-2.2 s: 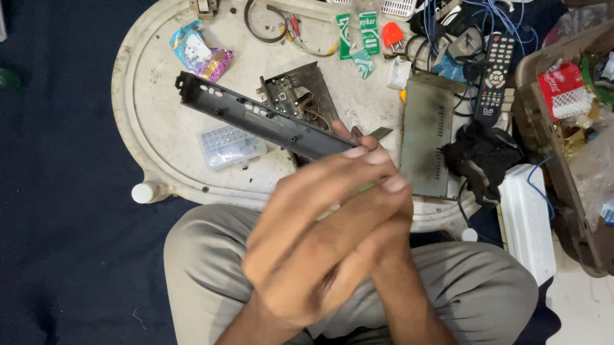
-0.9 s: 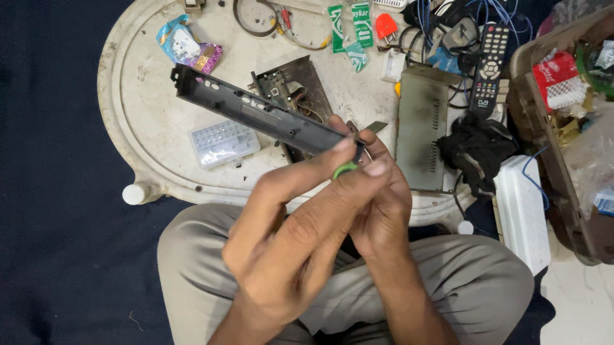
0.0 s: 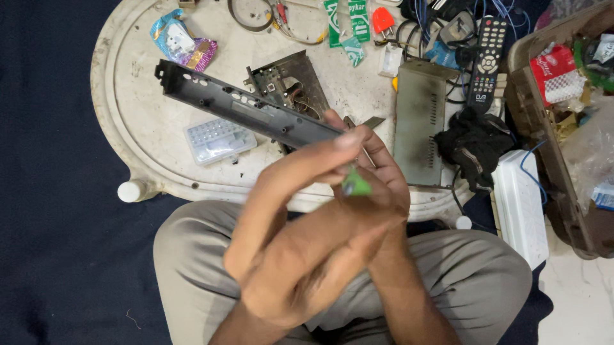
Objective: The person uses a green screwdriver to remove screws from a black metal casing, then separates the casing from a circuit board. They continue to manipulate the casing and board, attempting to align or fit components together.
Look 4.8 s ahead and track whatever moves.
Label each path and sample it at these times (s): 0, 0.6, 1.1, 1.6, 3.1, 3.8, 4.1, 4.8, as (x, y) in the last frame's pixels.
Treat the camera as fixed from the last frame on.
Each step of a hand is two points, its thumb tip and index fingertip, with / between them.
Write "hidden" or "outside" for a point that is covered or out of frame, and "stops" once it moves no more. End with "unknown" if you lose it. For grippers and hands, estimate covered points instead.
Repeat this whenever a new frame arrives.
green screwdriver: (356, 183) (363, 186) (357, 179) (352, 173) hidden (345, 179) (365, 187) (325, 173)
left hand: (383, 213)/(364, 191) (384, 213)/(369, 189) (372, 215)/(352, 189) (376, 213)/(368, 189) (361, 197)/(327, 173) (374, 209)/(349, 189) (382, 218)/(362, 198) (357, 197)/(318, 181)
right hand: (358, 161)/(352, 124) (361, 161)/(361, 123) (364, 170)/(364, 126) (373, 165)/(357, 127) (354, 159)/(352, 123) (360, 169)/(360, 128) (370, 171)/(354, 129) (357, 162)/(360, 126)

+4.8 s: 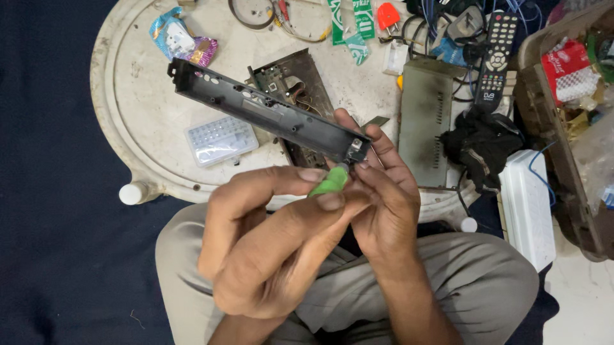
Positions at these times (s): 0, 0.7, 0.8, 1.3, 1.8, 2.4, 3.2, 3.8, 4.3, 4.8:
green screwdriver: (332, 181) (340, 190) (342, 199) (348, 205) (334, 195) (349, 190) (367, 203) (364, 217) (348, 204) (332, 191)
left hand: (364, 204)/(325, 189) (368, 213)/(345, 205) (374, 221)/(351, 213) (377, 212)/(345, 213) (364, 218)/(321, 210) (369, 212)/(322, 192) (373, 225)/(341, 196) (371, 224)/(346, 197) (376, 223)/(356, 200) (334, 210)/(295, 184)
right hand: (362, 166)/(365, 129) (360, 169)/(363, 125) (359, 170)/(362, 126) (369, 168)/(369, 128) (363, 169)/(369, 125) (367, 168)/(372, 125) (374, 167)/(379, 124) (375, 167)/(377, 122) (372, 168)/(375, 122) (369, 168)/(376, 122)

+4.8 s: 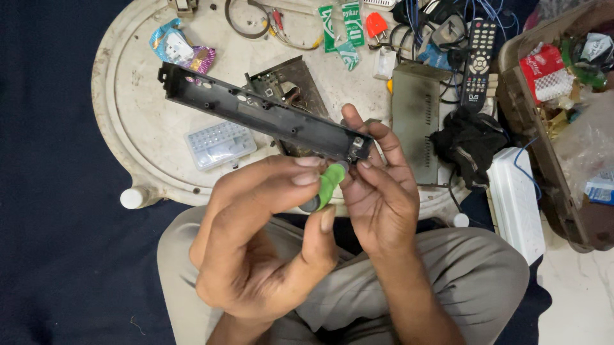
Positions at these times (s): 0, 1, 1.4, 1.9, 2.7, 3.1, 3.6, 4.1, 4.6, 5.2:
long black casing panel: (265, 114) (271, 105) (271, 99) (270, 98) (348, 104) (356, 110) (365, 127) (368, 140) (377, 152) (361, 163)
green screwdriver: (329, 182) (273, 174) (283, 195) (289, 188) (310, 191) (321, 179) (324, 193) (333, 184) (342, 175) (343, 167)
left hand: (331, 201)/(294, 176) (214, 140)/(229, 127) (262, 134)/(283, 133) (299, 138)/(294, 126) (342, 157)/(338, 137) (346, 154)/(341, 124) (317, 138)/(327, 120) (325, 146)/(333, 128) (345, 155)/(348, 147) (340, 180)/(331, 152)
right hand: (364, 167)/(369, 123) (374, 166)/(383, 123) (380, 161)/(386, 121) (407, 167)/(383, 138) (387, 144)/(366, 121) (386, 144)/(375, 126) (390, 144)/(373, 131) (390, 145)/(357, 139) (390, 154)/(367, 150) (374, 165)/(359, 159)

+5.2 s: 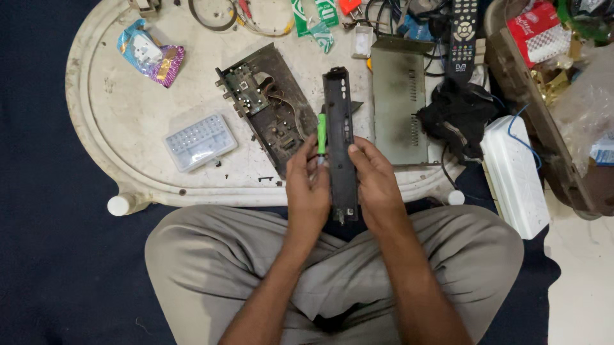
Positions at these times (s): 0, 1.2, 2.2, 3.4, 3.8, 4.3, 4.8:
long black casing panel: (341, 146) (336, 128) (283, 155) (274, 148) (281, 135) (296, 114) (297, 117)
green screwdriver: (321, 151) (331, 123) stops
clear plastic bit case: (200, 143) (200, 143) (200, 143) (198, 129) (187, 127) stops
small black plastic piece: (218, 164) (218, 164) (218, 164) hidden hidden (279, 140) (275, 132)
left hand: (321, 165)/(310, 137) (314, 156)/(312, 135) (242, 177)/(230, 153) (238, 163)/(230, 154) (263, 155)/(261, 140) (285, 156)/(256, 130) (283, 146)/(252, 127)
right hand: (352, 146)/(338, 142) (351, 144)/(336, 122) (293, 160)/(285, 147) (283, 168)/(284, 144) (294, 155)/(292, 129) (307, 151)/(295, 116) (312, 152)/(299, 124)

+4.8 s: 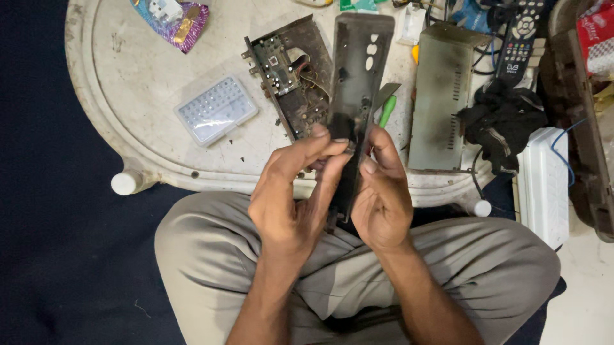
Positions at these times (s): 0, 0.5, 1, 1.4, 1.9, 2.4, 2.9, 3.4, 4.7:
long black casing panel: (355, 117) (345, 124) (340, 123) (337, 121) (337, 122) (338, 122) (349, 122) (355, 126) (347, 128)
small black plastic piece: (349, 149) hidden hidden hidden hidden hidden hidden hidden (329, 134)
left hand: (343, 157)/(316, 137) (332, 146)/(319, 130) (332, 146)/(328, 116) (332, 144)/(324, 124) (329, 139)/(323, 115) (334, 158)/(340, 125) (317, 152)/(318, 141) (281, 156)/(280, 140) (330, 152)/(323, 131)
right hand: (371, 163)/(354, 123) (368, 159)/(353, 124) (365, 155)/(348, 124) (362, 153)/(348, 122) (363, 156)/(353, 115) (363, 155)/(353, 114) (373, 150)/(358, 111) (370, 147)/(362, 107) (369, 147)/(355, 114)

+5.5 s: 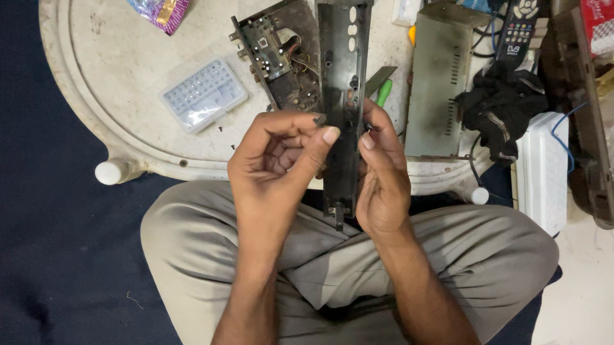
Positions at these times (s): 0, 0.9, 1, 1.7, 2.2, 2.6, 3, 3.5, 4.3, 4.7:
left hand: (329, 136)/(313, 116) (332, 146)/(314, 132) (337, 145)/(320, 131) (336, 139)/(319, 124) (333, 132)/(318, 132) (344, 132)/(316, 131) (311, 136)/(293, 116) (334, 138)/(341, 117) (329, 125)/(306, 113) (331, 118)/(305, 102)

